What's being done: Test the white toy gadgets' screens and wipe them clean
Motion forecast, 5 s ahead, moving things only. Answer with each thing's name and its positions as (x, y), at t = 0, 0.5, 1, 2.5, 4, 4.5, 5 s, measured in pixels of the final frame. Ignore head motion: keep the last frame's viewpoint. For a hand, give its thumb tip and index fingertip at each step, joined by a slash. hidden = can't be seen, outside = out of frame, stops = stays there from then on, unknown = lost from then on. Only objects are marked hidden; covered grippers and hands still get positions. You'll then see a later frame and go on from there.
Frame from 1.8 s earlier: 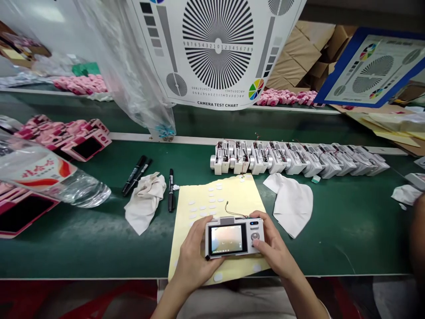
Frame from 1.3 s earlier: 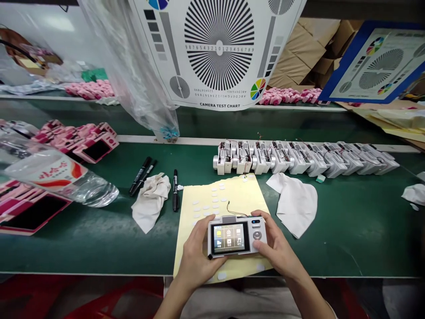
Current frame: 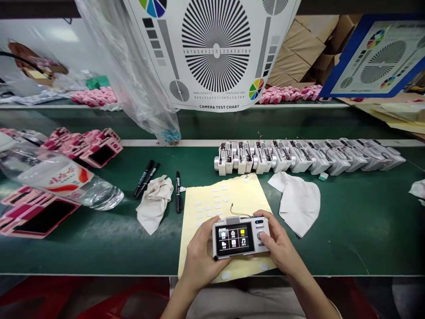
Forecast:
white toy camera: (241, 237) (242, 238) (239, 236) (243, 239) (241, 246) (263, 318) outside
left hand: (229, 245)/(219, 219) (229, 247)/(220, 220) (223, 245)/(217, 217) (230, 247)/(221, 222) (226, 251)/(215, 217) outside/(237, 245) outside/(233, 266)
right hand: (259, 229)/(254, 216) (258, 230)/(253, 216) (259, 239)/(253, 212) (256, 233)/(256, 217) (265, 274)/(265, 214) outside/(300, 295) unknown

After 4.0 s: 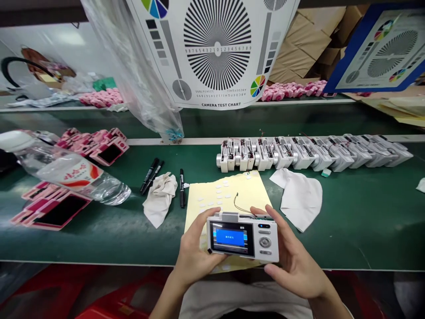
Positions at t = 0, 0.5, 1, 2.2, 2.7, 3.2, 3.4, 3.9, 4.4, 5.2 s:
white toy camera: (242, 238) (261, 303) (274, 318) (266, 302) (252, 286) (251, 268) (249, 286) (247, 279) (251, 277) (245, 288)
white wiping cloth: (300, 198) (300, 198) (300, 198) (300, 198) (293, 198) (277, 230) (252, 247) (260, 245) (262, 287) (262, 265)
left hand: (227, 244)/(217, 212) (247, 310)/(238, 238) outside/(234, 256) outside/(225, 255) outside/(252, 256) (255, 308)/(243, 238) (264, 315)/(247, 243) (256, 314)/(240, 243) outside/(240, 244) (248, 318)/(232, 245)
right hand: (265, 264)/(265, 208) outside/(294, 278) outside/(307, 255) outside/(299, 255) (285, 190)/(286, 173) (299, 253)/(283, 255) (263, 270)/(254, 269) (259, 247)/(250, 221) (263, 288)/(256, 274) (261, 267)/(246, 243)

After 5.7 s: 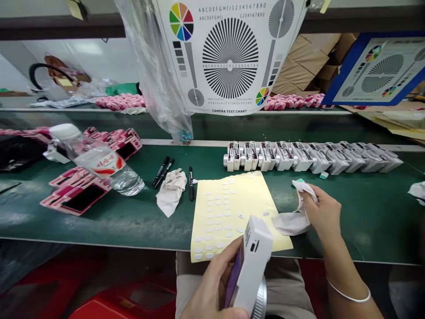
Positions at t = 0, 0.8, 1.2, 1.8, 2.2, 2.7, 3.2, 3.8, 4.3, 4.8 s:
white toy camera: (250, 269) (261, 284) (246, 255) (251, 248) (259, 258) (255, 259) (262, 263) (263, 281) (271, 277) (276, 274)
left hand: outside/(244, 239) (249, 318)/(245, 240) (249, 281)/(192, 233) (254, 295)/(216, 218) (246, 305)/(219, 222) (232, 270)/(215, 245) (220, 270)/(214, 275) outside/(214, 245) (235, 307)/(222, 249) (244, 303)/(214, 259)
right hand: (302, 191)/(298, 186) outside/(266, 242) (263, 274)/(253, 218) (290, 279)/(258, 226) (301, 307)/(281, 224) (285, 274)/(295, 234) (284, 276)/(292, 242) outside/(293, 233) (320, 314)/(297, 230) unknown

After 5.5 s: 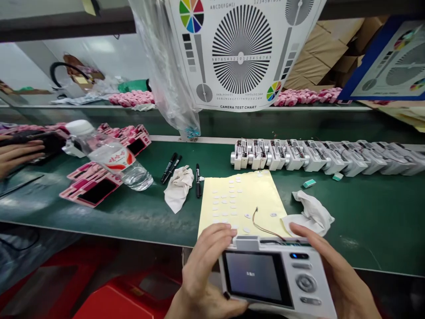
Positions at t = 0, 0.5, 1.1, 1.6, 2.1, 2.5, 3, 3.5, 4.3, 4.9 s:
white toy camera: (274, 276) (272, 251) (279, 246) (262, 233) (229, 237) (265, 230) (271, 190) (296, 118) (275, 123) (271, 117)
left hand: (248, 287)/(231, 242) (244, 279)/(228, 233) (254, 278)/(233, 233) (247, 250)/(228, 237) (221, 240)/(213, 243) (242, 247)/(231, 233) (244, 209)/(236, 169) (242, 163)/(240, 147) (241, 164)/(240, 148) (238, 163)/(238, 147)
right hand: outside/(302, 241) (298, 263)/(281, 211) (302, 251)/(281, 207) (280, 224)/(273, 226) (270, 192)/(269, 191) (293, 228)/(263, 206) (279, 177)/(271, 183) (309, 111)/(304, 118) (280, 124)/(283, 122) (276, 142)/(271, 136)

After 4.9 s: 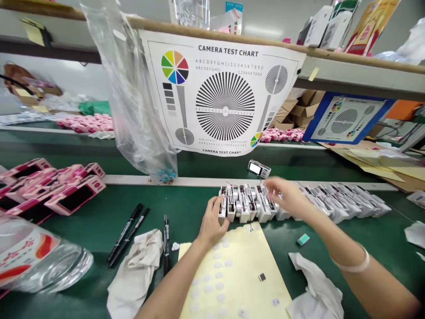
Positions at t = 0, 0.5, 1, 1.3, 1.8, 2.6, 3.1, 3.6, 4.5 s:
white toy camera: (222, 205) (210, 204) (235, 240) (241, 249) (242, 252) (247, 260) (248, 260) (256, 257) (264, 284)
small black memory card: (262, 276) (260, 284) (268, 257) (268, 261) (268, 256) hidden hidden hidden hidden
left hand: (226, 219)/(225, 197) (199, 208)/(199, 196) (217, 245)/(225, 221) (222, 252)/(229, 233) (222, 258)/(228, 230) (226, 252)/(236, 241) (228, 251)/(238, 244) (240, 259)/(242, 241) (249, 306)/(249, 264)
right hand: (267, 194)/(261, 186) (273, 282)/(265, 288) (268, 260)/(274, 249) (268, 262)/(278, 249) (270, 261)/(281, 251) (273, 267)/(258, 233) (273, 264)/(261, 233) (280, 259)/(269, 230) (292, 269)/(273, 257)

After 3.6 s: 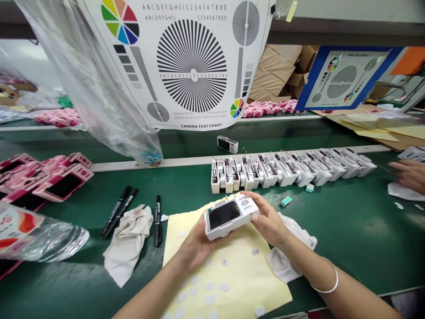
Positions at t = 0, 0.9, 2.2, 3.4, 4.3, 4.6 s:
white toy camera: (230, 217) (235, 237) (236, 235) (234, 235) (235, 242) (235, 242)
left hand: (212, 219)/(221, 207) (224, 255)/(222, 223) (230, 256)/(222, 223) (230, 259)/(220, 227) (234, 263)/(221, 226) (231, 259)/(221, 228)
right hand: (252, 216)/(245, 194) (258, 222)/(245, 215) (258, 215)/(245, 214) (253, 214)/(241, 212) stops

